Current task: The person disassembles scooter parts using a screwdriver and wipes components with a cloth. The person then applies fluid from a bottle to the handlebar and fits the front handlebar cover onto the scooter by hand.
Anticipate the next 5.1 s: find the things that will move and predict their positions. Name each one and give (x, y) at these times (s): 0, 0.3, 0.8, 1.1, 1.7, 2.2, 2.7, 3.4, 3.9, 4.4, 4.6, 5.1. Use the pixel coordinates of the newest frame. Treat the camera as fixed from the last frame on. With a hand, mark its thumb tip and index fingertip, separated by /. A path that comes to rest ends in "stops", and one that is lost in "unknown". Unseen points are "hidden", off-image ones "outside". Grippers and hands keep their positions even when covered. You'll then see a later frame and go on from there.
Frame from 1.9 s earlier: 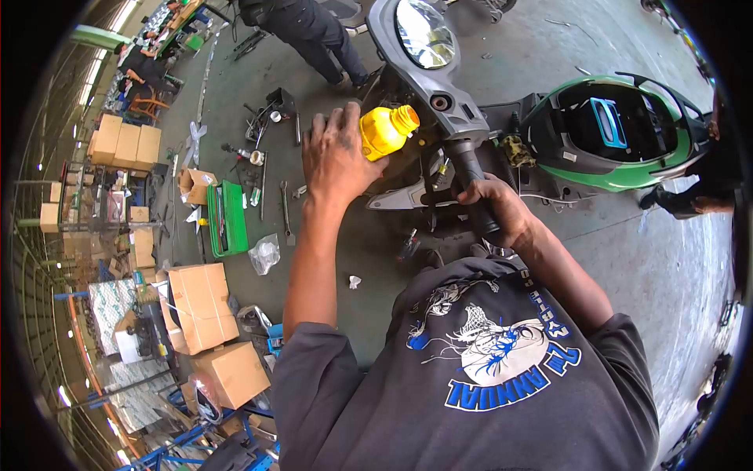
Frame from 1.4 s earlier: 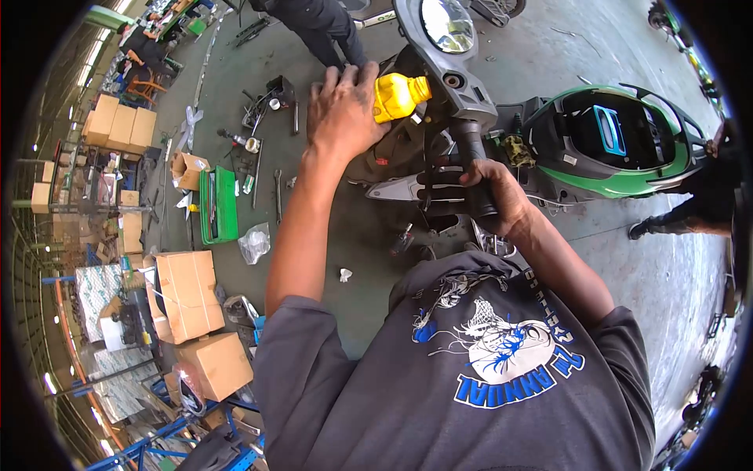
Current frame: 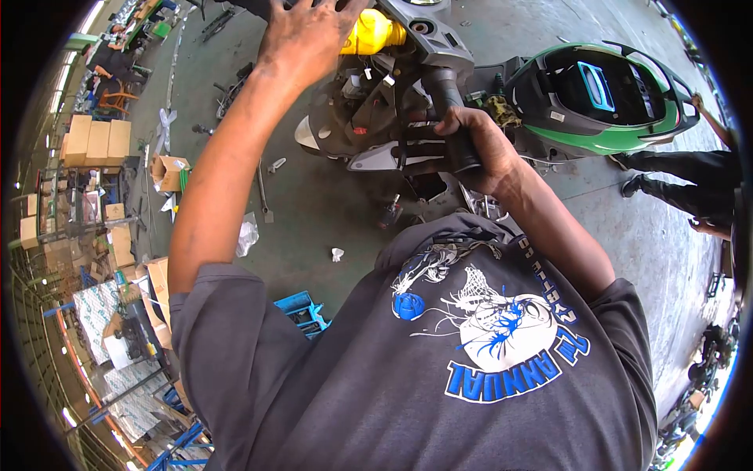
yellow plastic bottle: (369, 33) (366, 32) (369, 36) (371, 39) (377, 37) (375, 36) (369, 32) (370, 30) (367, 33) (368, 54) (374, 61) (365, 76)
right hand: (439, 127)/(413, 121) (434, 122)/(405, 117) (435, 120)/(404, 116) (435, 119)/(406, 117) (436, 120)/(406, 115) (435, 121)/(407, 116) (434, 121)/(407, 117) (432, 120)/(408, 116) (433, 123)/(411, 119) (439, 126)/(428, 128) (437, 127)/(420, 133) (448, 132)/(413, 130)

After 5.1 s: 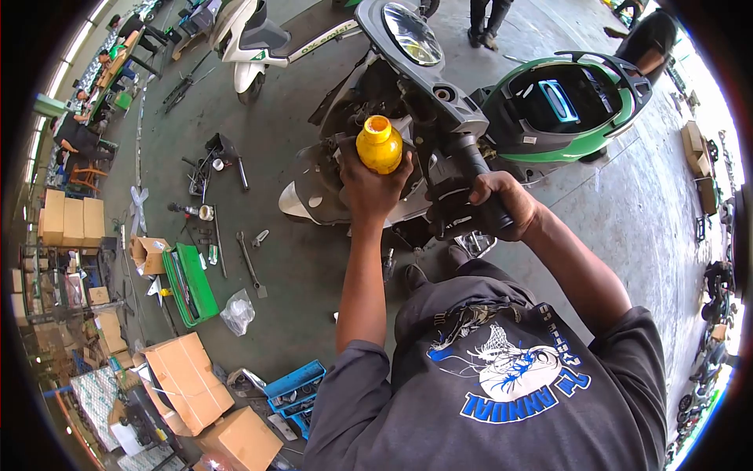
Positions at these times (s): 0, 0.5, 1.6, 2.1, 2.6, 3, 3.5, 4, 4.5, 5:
yellow plastic bottle: (379, 146) (367, 192) (341, 277) (332, 290) (326, 293) (324, 299) (319, 307) (316, 319) (314, 323) (315, 325)
left hand: (410, 155)/(369, 140) (402, 195)/(354, 179) (384, 259)/(321, 257) (374, 271)/(313, 274) (365, 274)/(312, 279) (356, 282)/(298, 285) (352, 289)/(294, 293) (347, 298)/(288, 308) (346, 303)/(287, 312) (348, 304)/(288, 313)
right hand: (477, 195)/(435, 196) (474, 198)/(451, 194) (465, 210)/(456, 201) (474, 204)/(441, 206) (470, 204)/(476, 200) (474, 201)/(459, 204) (461, 198)/(459, 209) (461, 197)/(466, 199) (467, 196)/(466, 188) (463, 192)/(468, 196)

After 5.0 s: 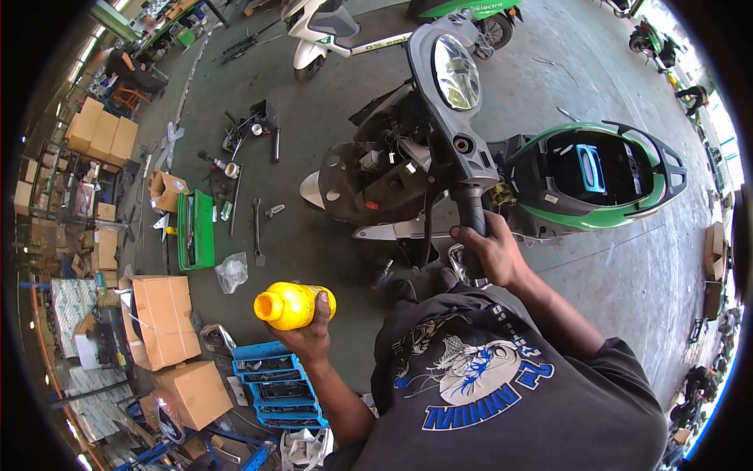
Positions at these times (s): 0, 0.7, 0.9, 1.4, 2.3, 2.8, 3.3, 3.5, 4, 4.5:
yellow plastic bottle: (292, 306) (296, 296) (297, 296) (297, 294) (301, 306) (303, 309) (318, 295) (319, 275) (320, 227) (313, 224)
left hand: (325, 298)/(273, 288) (329, 287)/(273, 279) (331, 288)/(273, 280) (329, 288)/(276, 277) (330, 298)/(288, 299) (336, 300)/(281, 293) (353, 287)/(299, 277) (355, 268)/(302, 258) (356, 231)/(320, 210) (347, 229)/(313, 206)
right hand: (456, 233)/(463, 237) (454, 233)/(444, 242) (453, 236)/(451, 241) (455, 237)/(448, 233) (466, 231)/(436, 231) (452, 238)/(455, 242) (452, 236)/(450, 240) (455, 242)/(446, 241) (468, 246)/(443, 234) (470, 247)/(456, 227)

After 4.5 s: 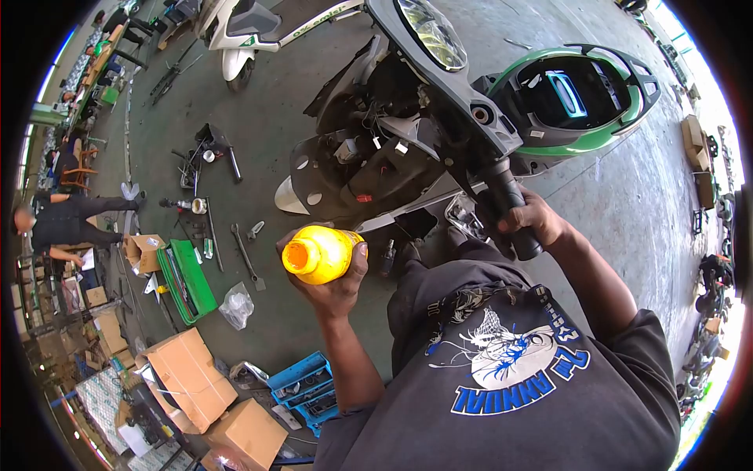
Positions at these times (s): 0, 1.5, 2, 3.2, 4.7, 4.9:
yellow plastic bottle: (319, 254) (472, 159) (460, 158) stops
black rectangular reservoir cap: hidden hidden hidden hidden (572, 171) (554, 170)
left hand: (363, 247)/(311, 233) (439, 317)/(430, 338) (440, 334)/(436, 357) (386, 344)/(394, 348) (583, 199)/(559, 164) (576, 201)/(530, 165)
right hand: (505, 225)/(477, 203) (471, 169)/(473, 150) (460, 169)/(463, 149) (509, 179)/(519, 169) (584, 184)/(573, 184) (554, 245)/(561, 213)

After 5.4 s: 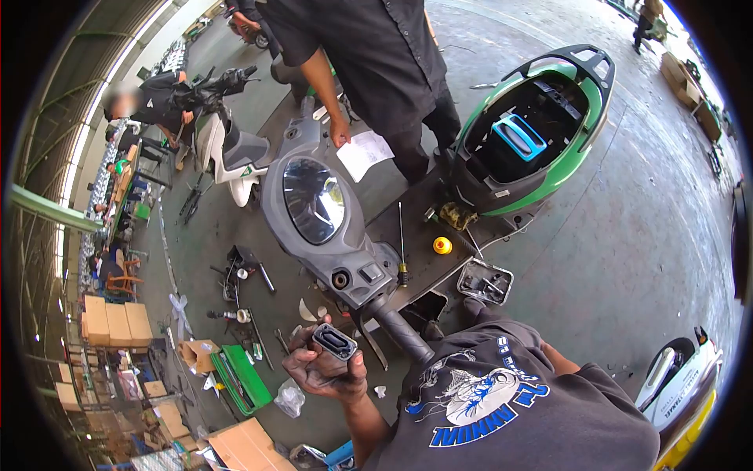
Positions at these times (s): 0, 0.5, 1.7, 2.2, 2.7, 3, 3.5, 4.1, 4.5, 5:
black rectangular reservoir cap: (335, 343) (313, 372) (324, 398) (324, 384) (317, 368) (307, 348) (297, 347) (322, 304) (322, 305) (328, 302)
left hand: (363, 357)/(310, 350) (336, 382)/(300, 376) (347, 410)/(312, 408) (347, 401)/(308, 391) (302, 389)/(304, 370) (301, 381)/(279, 370) (310, 355)/(285, 341) (345, 299)/(314, 286) (341, 302)/(319, 280) (346, 304)/(323, 283)
right hand: (520, 336)/(515, 342) (523, 322)/(513, 330) (472, 286)/(471, 286) (513, 297)/(515, 297) (191, 385)/(149, 361) (160, 467)/(144, 452) (207, 336)/(176, 322) (437, 275)/(443, 262) (436, 279)/(442, 266) (419, 299)/(422, 286)

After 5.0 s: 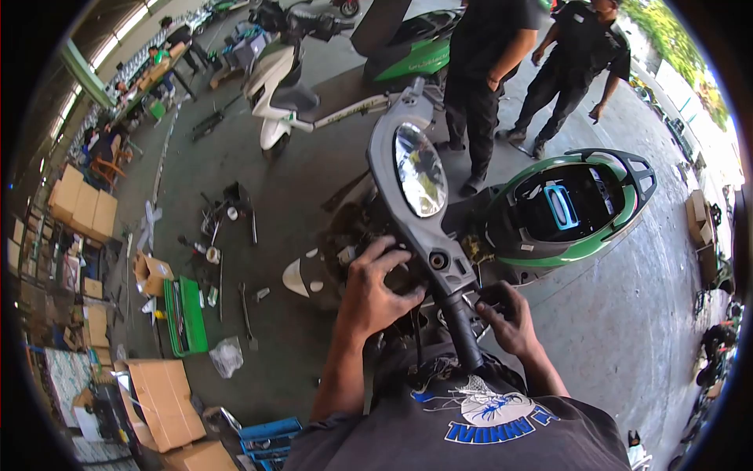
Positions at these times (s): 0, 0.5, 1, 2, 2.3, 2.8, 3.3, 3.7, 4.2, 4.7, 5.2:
black rectangular reservoir cap: (400, 278) (403, 274) (397, 279) (403, 282) (399, 279) (394, 271) (399, 268) (397, 269) (401, 267) (394, 258) (395, 258)
left hand: (419, 287)/(405, 257) (417, 289)/(408, 260) (417, 282)/(407, 260) (418, 272)/(408, 259) (418, 269)/(407, 260) (423, 266)/(414, 261) (421, 261)/(409, 253) (419, 262)/(409, 254) (422, 259)/(407, 252) (418, 255)/(379, 238) (415, 254)/(383, 235)
right hand: (479, 307)/(483, 296) (447, 321)/(437, 313) (444, 334)/(424, 332) (441, 334)/(430, 337) (441, 338)/(426, 338) (447, 333)/(436, 338) (447, 333)/(431, 333) (446, 325)/(444, 320) (441, 326)/(434, 327) (447, 326)/(436, 330) (441, 327)/(447, 321)

